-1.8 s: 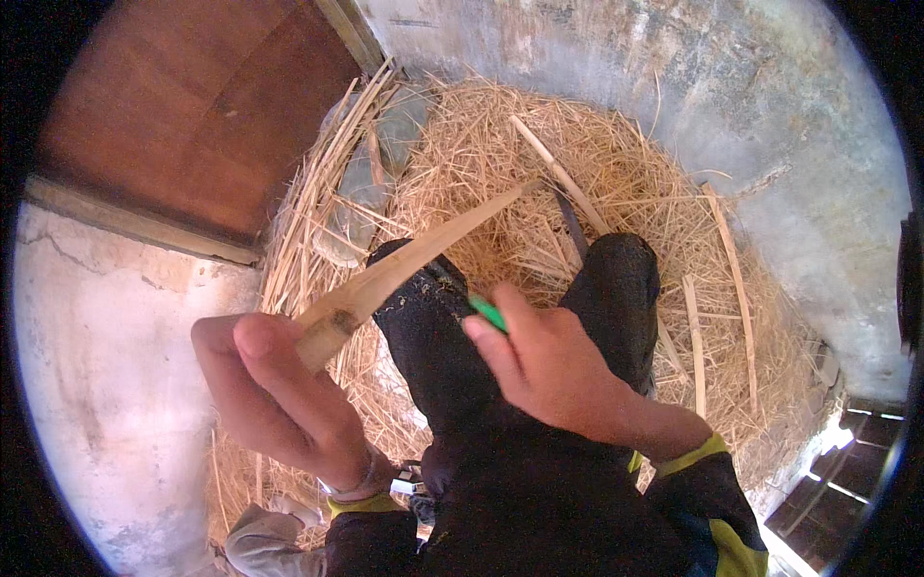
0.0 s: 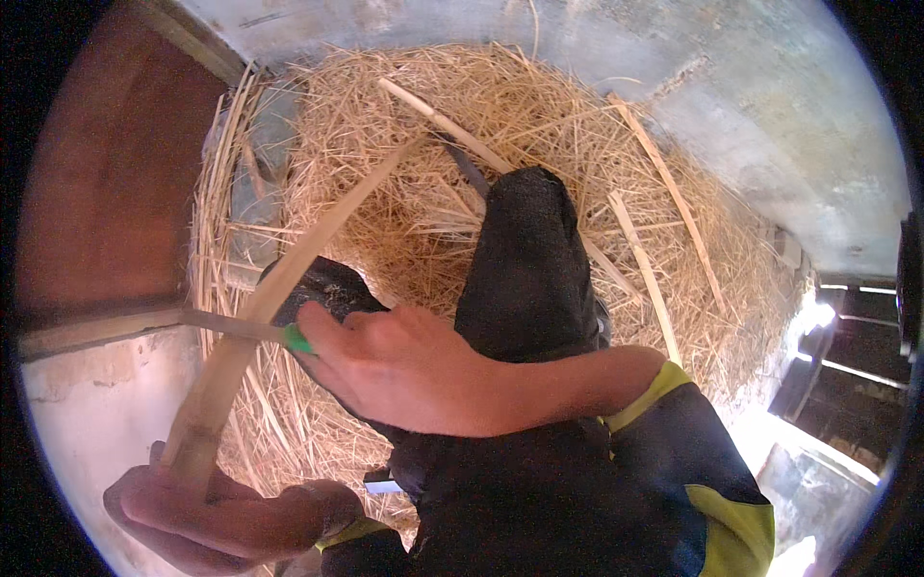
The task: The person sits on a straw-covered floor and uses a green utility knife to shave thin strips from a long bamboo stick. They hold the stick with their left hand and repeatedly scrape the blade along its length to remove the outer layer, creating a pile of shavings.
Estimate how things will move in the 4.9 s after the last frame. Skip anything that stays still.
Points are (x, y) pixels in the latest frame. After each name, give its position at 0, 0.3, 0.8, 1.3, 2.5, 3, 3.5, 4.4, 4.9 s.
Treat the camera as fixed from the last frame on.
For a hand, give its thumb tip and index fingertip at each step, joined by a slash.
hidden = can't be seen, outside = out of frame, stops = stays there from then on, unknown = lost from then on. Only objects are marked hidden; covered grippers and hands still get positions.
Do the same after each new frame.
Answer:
long bamboo stick: (286, 277) (270, 299) (227, 325) (212, 338) (211, 344) (207, 335) (217, 332) (224, 327) (241, 305)
green utility knife: (292, 338) (306, 322) (296, 348) (310, 299) (317, 298) (436, 236) (338, 260) (386, 202) (324, 253)
left hand: (118, 490)/(146, 468) (120, 489)/(148, 469) (112, 468)/(156, 464) (111, 454)/(155, 456) (111, 462)/(160, 457) (105, 443)/(147, 447) (105, 446)/(147, 448) (118, 464)/(163, 467) (125, 479)/(158, 468)
right hand: (322, 367)/(325, 332) (327, 339)/(335, 310) (320, 336)/(335, 313) (326, 331)/(340, 305) (328, 327)/(339, 295) (430, 253)/(441, 240) (346, 279)/(356, 264) (411, 235)/(417, 209) (338, 279)/(347, 257)

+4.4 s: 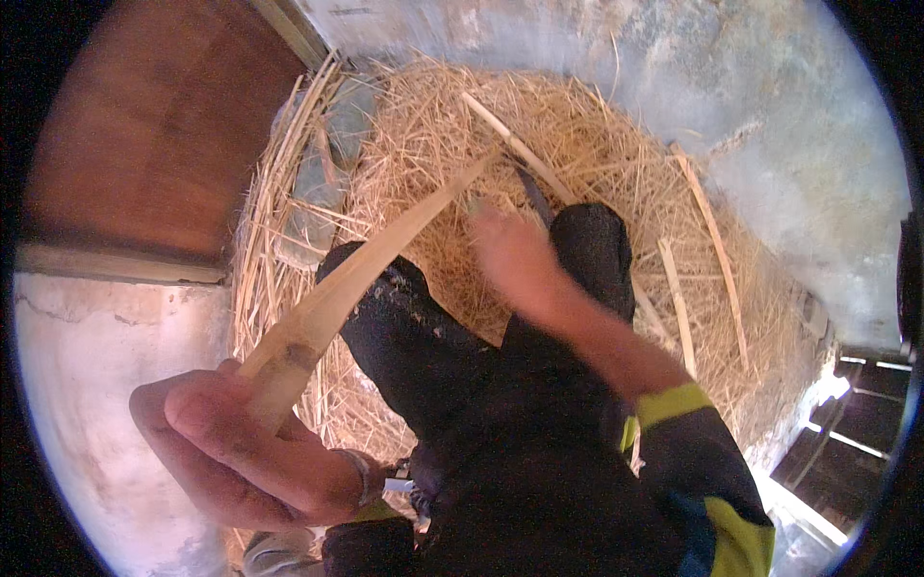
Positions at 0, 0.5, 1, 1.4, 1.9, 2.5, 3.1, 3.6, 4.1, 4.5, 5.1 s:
long bamboo stick: (358, 273) (375, 259) (366, 270) (370, 262) (380, 263) (378, 257) (364, 249) (361, 249) (355, 260) (350, 263) (391, 301)
green utility knife: (474, 208) (425, 239) (496, 228) (459, 235) (470, 220) (472, 207) (474, 191) (472, 198) (521, 177) (440, 227) (488, 221)
left hand: (180, 387)/(227, 403) (188, 405)/(216, 404) (206, 445)/(205, 416) (189, 403)/(201, 427) (173, 421)/(206, 436) (164, 402)/(208, 408) (148, 398)/(192, 398) (146, 373)/(181, 375) (156, 388)/(197, 392) (170, 414)/(202, 413) (331, 511)/(307, 435)
right hand: (492, 243)/(501, 221) (433, 265)/(445, 247) (503, 242)/(514, 233) (452, 264)/(466, 250) (465, 247)/(474, 233) (469, 223)/(480, 213) (476, 214)/(485, 205) (473, 216)/(483, 208) (512, 189)/(518, 178) (451, 230)/(464, 227) (482, 249)/(499, 241)

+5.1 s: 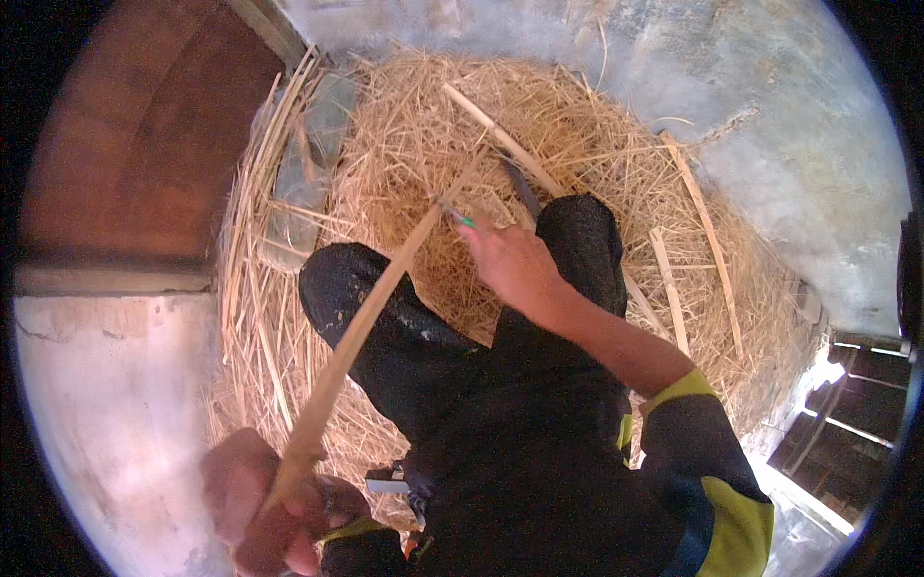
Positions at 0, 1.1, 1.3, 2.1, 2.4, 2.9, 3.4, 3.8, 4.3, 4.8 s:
long bamboo stick: (361, 325) (377, 321) (399, 323) (382, 328) (391, 318) (344, 344) (349, 313) (350, 301) (370, 287) (329, 269)
green utility knife: (465, 221) (421, 338) (470, 271) (461, 279) (445, 293) (406, 283) (360, 351) (489, 262) (413, 277) (393, 236)
left hand: (318, 555)/(288, 470) (366, 546)/(307, 528) (391, 543)/(335, 536) outside/(280, 539) outside/(301, 524) (316, 549)/(266, 472) outside/(258, 469) (303, 575)/(251, 478) (327, 576)/(236, 496) (169, 505)/(175, 434)
right hand: (461, 251)/(478, 241) (438, 350)/(461, 330) (449, 328)/(474, 306) (457, 311)/(481, 297) (435, 335)/(459, 314) (435, 300)/(451, 284) (378, 382)/(392, 349) (470, 284)/(482, 271) (428, 289)/(443, 268) (407, 251)/(417, 224)

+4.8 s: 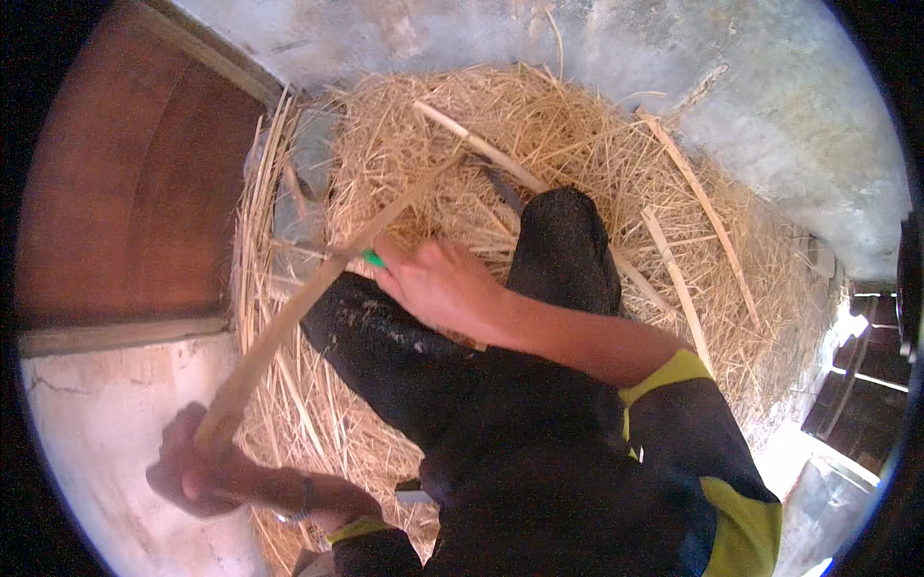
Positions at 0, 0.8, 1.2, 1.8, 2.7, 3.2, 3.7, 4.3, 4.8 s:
long bamboo stick: (306, 299) (322, 342) (320, 356) (318, 377) (334, 375) (357, 388) (346, 375) (311, 357) (270, 346)
green utility knife: (371, 258) (387, 322) (373, 374) (403, 312) (480, 255) (474, 262) (433, 300) (456, 221) (378, 302)
left hand: (183, 496)/(194, 447) (193, 576)/(178, 536) unknown
right hand: (385, 270)/(392, 244) (386, 345)/(407, 331) (385, 393)/(403, 370) (410, 322)/(424, 303) (466, 287)/(476, 272) (464, 286)/(476, 275) (445, 301)/(454, 282) (459, 235)/(472, 229) (381, 327)/(394, 311)

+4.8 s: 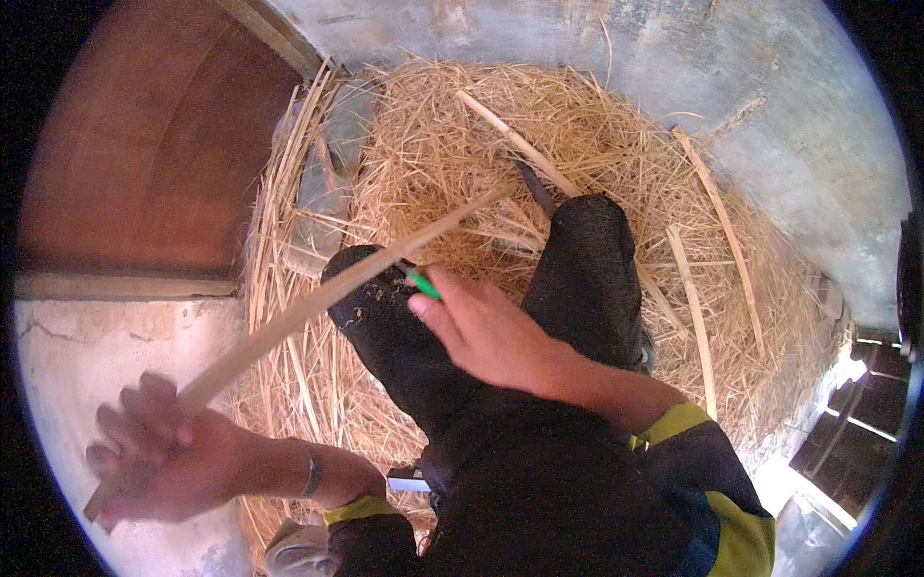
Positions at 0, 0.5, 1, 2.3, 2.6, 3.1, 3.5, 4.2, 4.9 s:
long bamboo stick: (306, 309) (234, 201) (208, 190) (312, 296) (268, 231) (256, 215) (270, 266) (343, 341) (347, 331)
green utility knife: (417, 280) (459, 268) (500, 282) (509, 289) (494, 268) (520, 280) (494, 227) (453, 300) (455, 298)
left hand: (113, 522)/(119, 485) (219, 193)/(198, 163) (132, 175)/(143, 166) (50, 281)/(55, 265) (253, 212)/(232, 176) (284, 240)/(283, 208) (54, 321)/(68, 278) (132, 515)/(174, 490) (151, 519)/(199, 490)
right hand: (419, 305)/(431, 291) (451, 283)/(466, 281) (496, 293)/(497, 294) (485, 306)/(500, 279) (470, 284)/(486, 272) (482, 285)/(486, 276) (479, 232)/(491, 220) (453, 318)/(466, 311) (459, 311)/(469, 297)

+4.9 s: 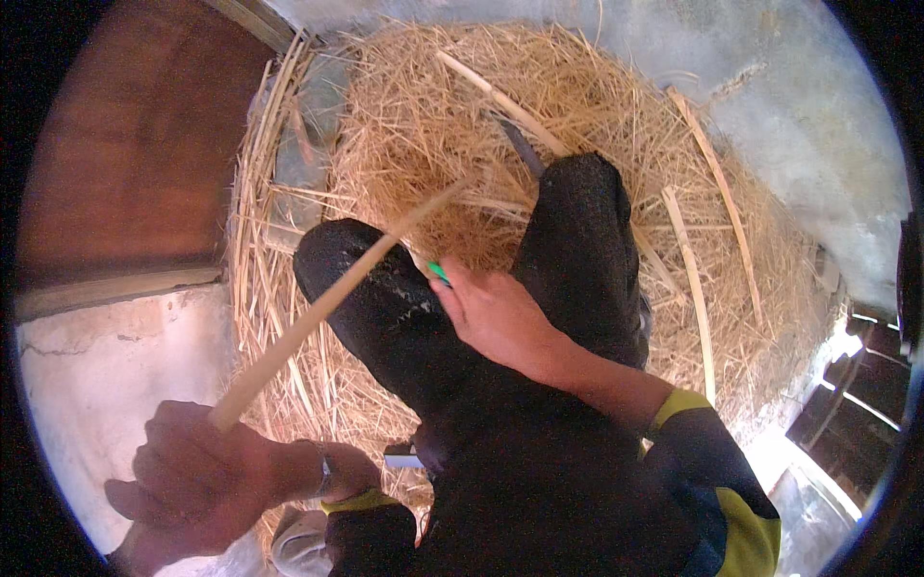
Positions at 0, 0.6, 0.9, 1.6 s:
long bamboo stick: (312, 319) hidden hidden (275, 214)
green utility knife: (436, 270) (458, 227) (427, 219) (511, 180)
right hand: (441, 283)/(452, 267) (457, 239)/(467, 230) (441, 231)/(448, 219) (504, 187)/(498, 200)

